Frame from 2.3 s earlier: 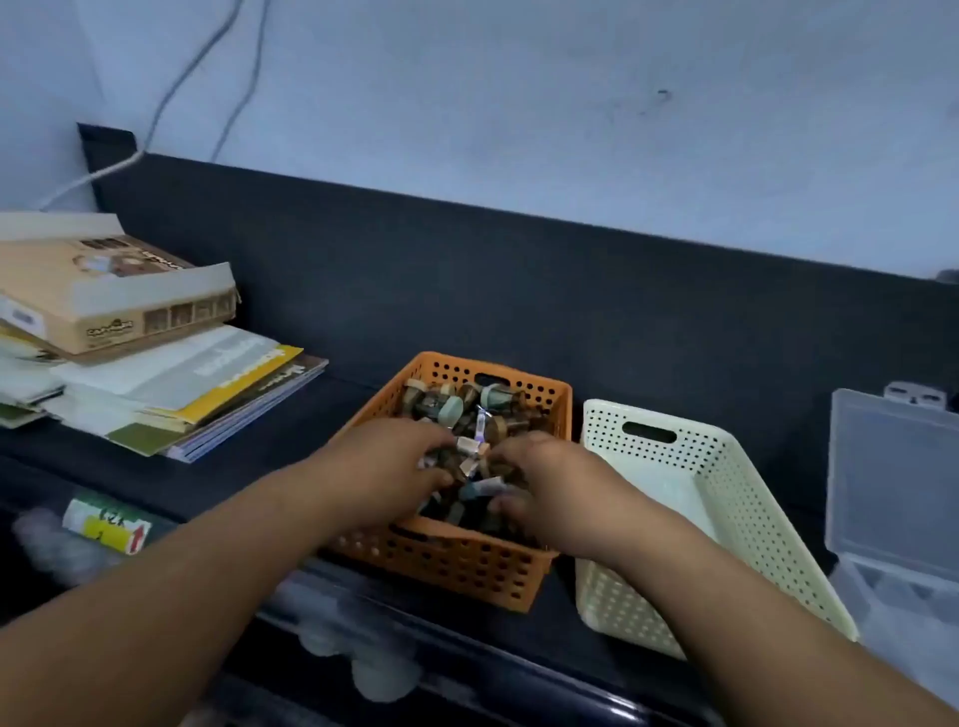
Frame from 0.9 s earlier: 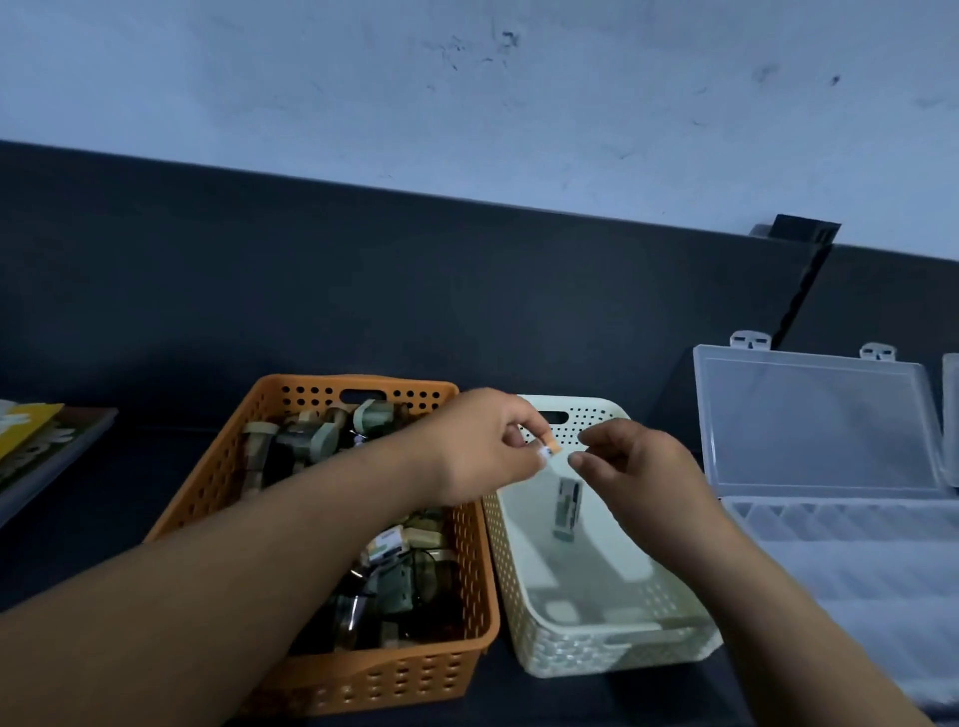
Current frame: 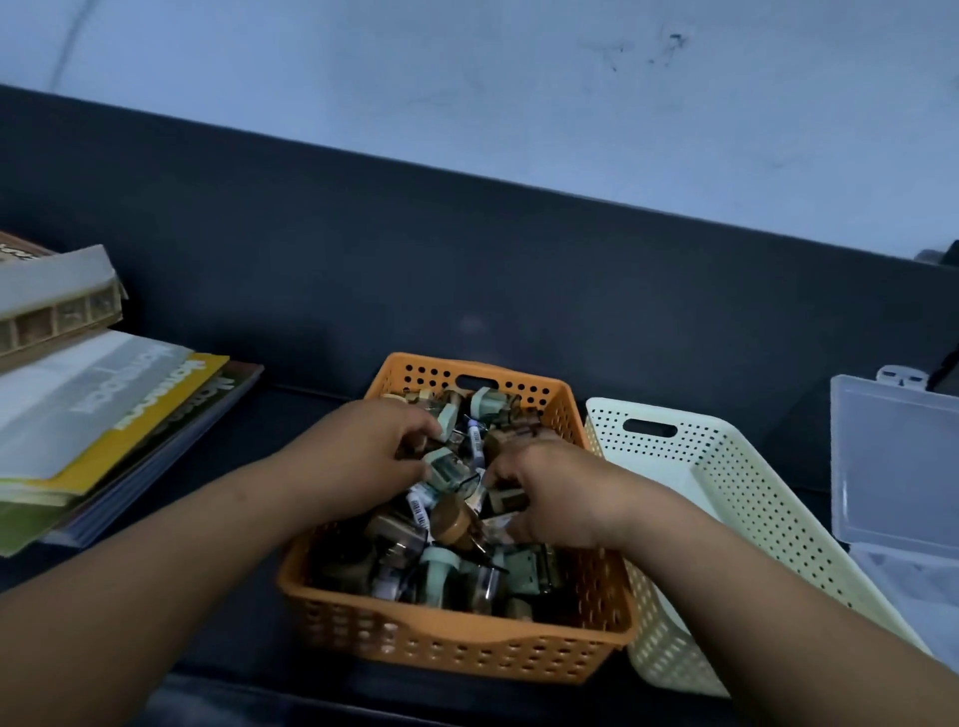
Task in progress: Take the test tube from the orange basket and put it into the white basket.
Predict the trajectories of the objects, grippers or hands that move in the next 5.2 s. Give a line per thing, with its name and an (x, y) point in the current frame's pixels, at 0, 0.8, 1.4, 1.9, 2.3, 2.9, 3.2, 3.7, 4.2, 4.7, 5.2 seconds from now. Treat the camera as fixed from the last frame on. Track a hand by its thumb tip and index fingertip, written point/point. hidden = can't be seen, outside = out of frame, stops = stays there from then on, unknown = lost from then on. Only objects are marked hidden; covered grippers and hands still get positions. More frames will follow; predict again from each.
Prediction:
small white tube with blue end: (420, 510) (429, 528) (644, 472) (677, 617) (677, 617) (677, 617) (677, 617) (677, 617) (677, 617) hidden hidden
small white tube with orange end: hidden (491, 465) (673, 450) (691, 478) (705, 500) (727, 534) stops
small white tube with blue end: hidden hidden hidden hidden hidden (446, 490) (465, 445) (624, 436) (680, 547) hidden hidden
small white tube with orange end: hidden hidden hidden hidden (477, 482) (478, 489) (511, 439) (663, 450) (686, 540) stops
left hand: (436, 467)/(451, 437) (429, 521)/(434, 518) (649, 443)/(638, 459) (471, 436)/(481, 427) (411, 473)/(437, 454) (428, 488)/(455, 441) (465, 445)/(491, 403) (605, 417)/(626, 417) (610, 427)/(628, 413) (402, 436)/(413, 404) (405, 434)/(417, 401)
right hand: (499, 526)/(475, 470) (494, 471)/(487, 473) (682, 455)/(685, 467) (541, 459)/(527, 437) (486, 478)/(459, 468) (483, 482)/(475, 474) (521, 436)/(522, 427) (691, 449)/(686, 441) (724, 475)/(705, 454) (473, 473)/(461, 450) (461, 474)/(466, 437)

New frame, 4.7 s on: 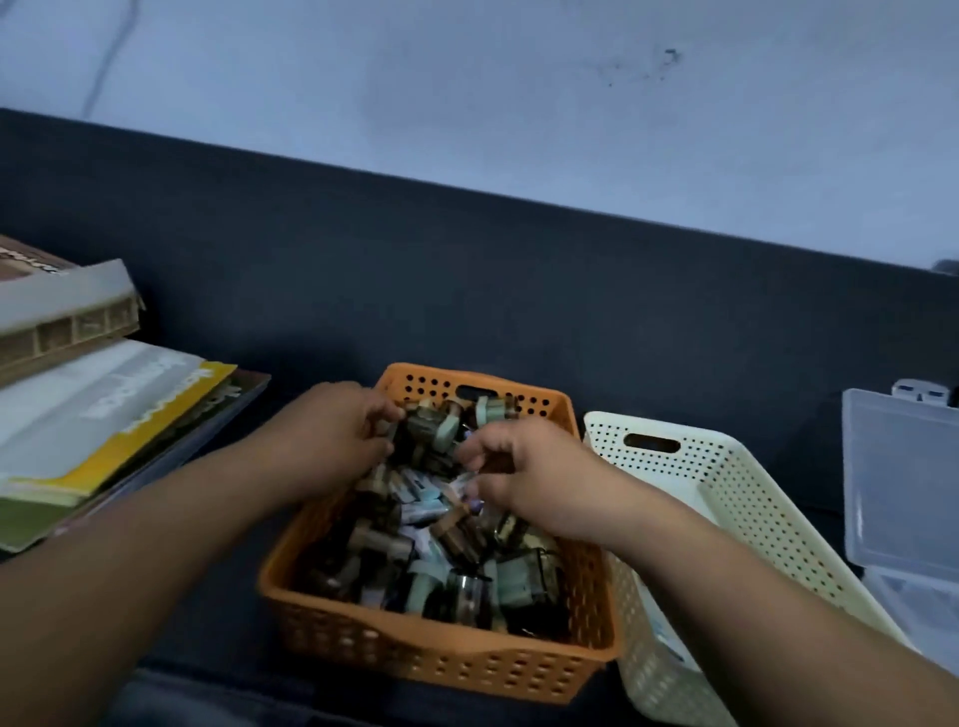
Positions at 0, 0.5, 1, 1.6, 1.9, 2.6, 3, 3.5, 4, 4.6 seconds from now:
small orange and purple labelled tubes: hidden (466, 450) (471, 481) (536, 402) (627, 438) hidden hidden hidden hidden hidden
small white tube with blue end: hidden hidden hidden hidden hidden (416, 513) (420, 498) (496, 438) hidden hidden
left hand: (395, 445)/(407, 413) (397, 443)/(412, 410) (398, 447)/(415, 419) (394, 443)/(410, 405) (395, 441)/(383, 383) stops
right hand: (462, 482)/(451, 460) (455, 484)/(462, 448) (458, 499)/(446, 458) (553, 401)/(546, 405) (623, 441)/(623, 429) (425, 513)/(424, 500) (428, 514)/(434, 492) (504, 455)/(511, 437) (505, 449)/(502, 428) (417, 560)/(393, 522)

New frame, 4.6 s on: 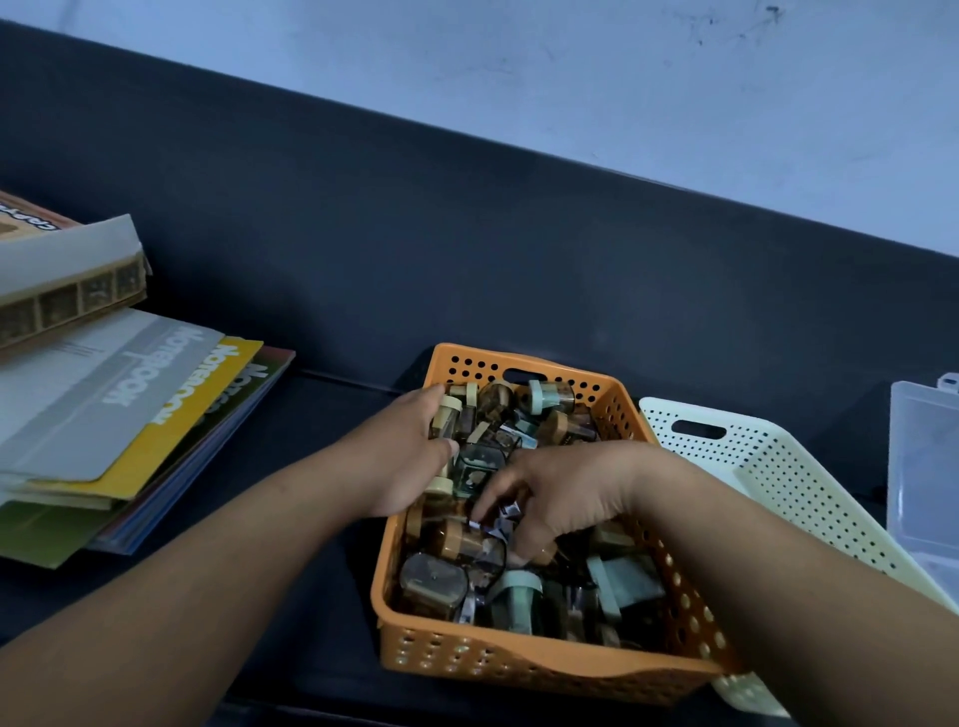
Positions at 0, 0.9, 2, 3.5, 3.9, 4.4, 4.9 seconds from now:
small white tube with blue end: (506, 519) (555, 458) hidden hidden hidden hidden hidden
small orange and purple labelled tubes: hidden (509, 501) (502, 510) (665, 393) hidden hidden hidden
right hand: (504, 562)/(463, 518) (533, 433)/(546, 428) (532, 511)/(481, 492) (660, 424)/(689, 419) (592, 432)/(584, 416) (560, 459)/(551, 440) (546, 450)/(526, 431)

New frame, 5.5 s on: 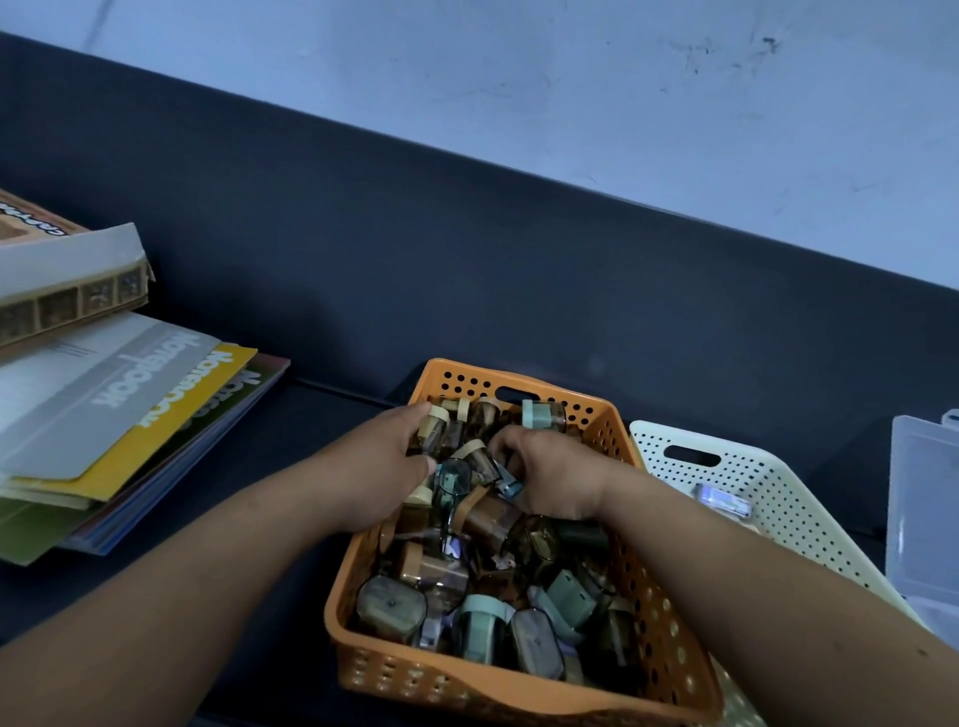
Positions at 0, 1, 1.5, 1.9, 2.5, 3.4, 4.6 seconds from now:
small white tube with blue end: (506, 480) (506, 475) (561, 415) hidden hidden hidden hidden
small white tube with purple end: hidden hidden hidden hidden (535, 405) (487, 414) hidden
left hand: (437, 455)/(433, 391) (436, 456)/(437, 391) (470, 441)/(463, 371) (535, 490)/(531, 500) (545, 410)/(539, 403) (493, 421)/(489, 415) (484, 450)/(472, 409)
right hand: (508, 508)/(484, 458) (520, 499)/(486, 464) (577, 418)/(582, 421) (719, 466)/(721, 464) (577, 457)/(567, 450) (531, 454)/(525, 456) (562, 460)/(550, 444)

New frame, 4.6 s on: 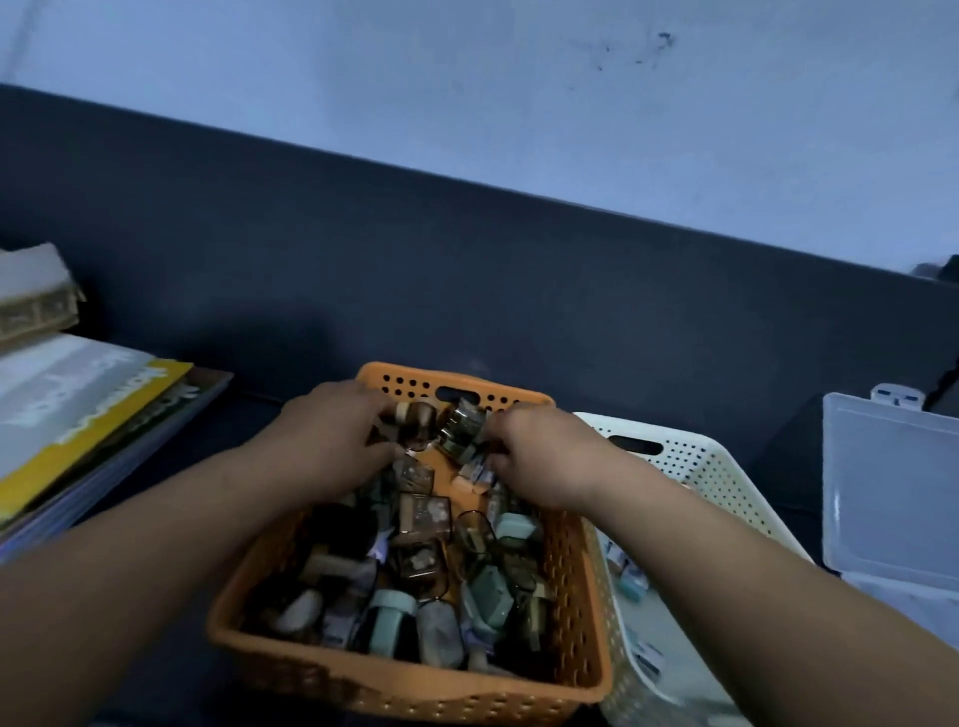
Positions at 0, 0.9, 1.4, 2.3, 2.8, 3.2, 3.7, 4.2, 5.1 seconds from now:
small white tube with orange end: hidden hidden hidden hidden (478, 512) hidden hidden hidden (553, 430)
smoky container with mint green cap: hidden hidden hidden (484, 449) (481, 460) (466, 488) (415, 473) (426, 493) hidden
left hand: (408, 448)/(401, 409) (412, 436)/(411, 394) (412, 444)/(411, 399) (502, 461)/(502, 437) (490, 468)/(511, 448) (441, 450)/(445, 429) (419, 436)/(429, 410) (423, 448)/(429, 445) (467, 444)/(476, 432)
right hand: (491, 454)/(482, 440) (515, 473)/(456, 460) (501, 471)/(444, 461) (581, 407)/(589, 408) (590, 436)/(590, 424) (495, 483)/(462, 462) (425, 478)/(414, 478) (451, 499)/(435, 459) (578, 402)/(555, 387)

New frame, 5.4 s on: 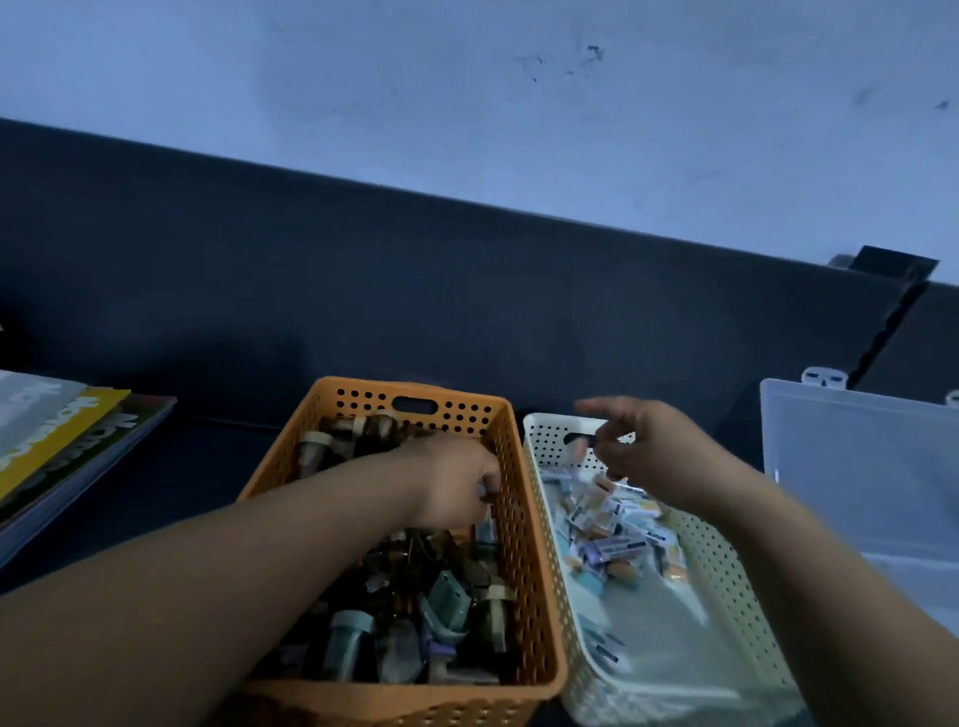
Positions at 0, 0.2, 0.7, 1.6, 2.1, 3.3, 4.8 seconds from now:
small white tube with blue end: (485, 532) (485, 532) (487, 526) (493, 521) (496, 499) (656, 626) hidden
left hand: (492, 509)/(501, 495) (478, 528)/(494, 515) (495, 542)/(494, 504) (494, 545)/(504, 511) (484, 524)/(499, 528) (489, 442)/(494, 411) (319, 439)/(323, 393)
right hand: (597, 443)/(568, 402) (593, 454)/(574, 408) (541, 469)/(525, 436) (532, 472)/(508, 460) (533, 475)/(507, 458) (587, 438)/(570, 427) (340, 522)/(332, 493)

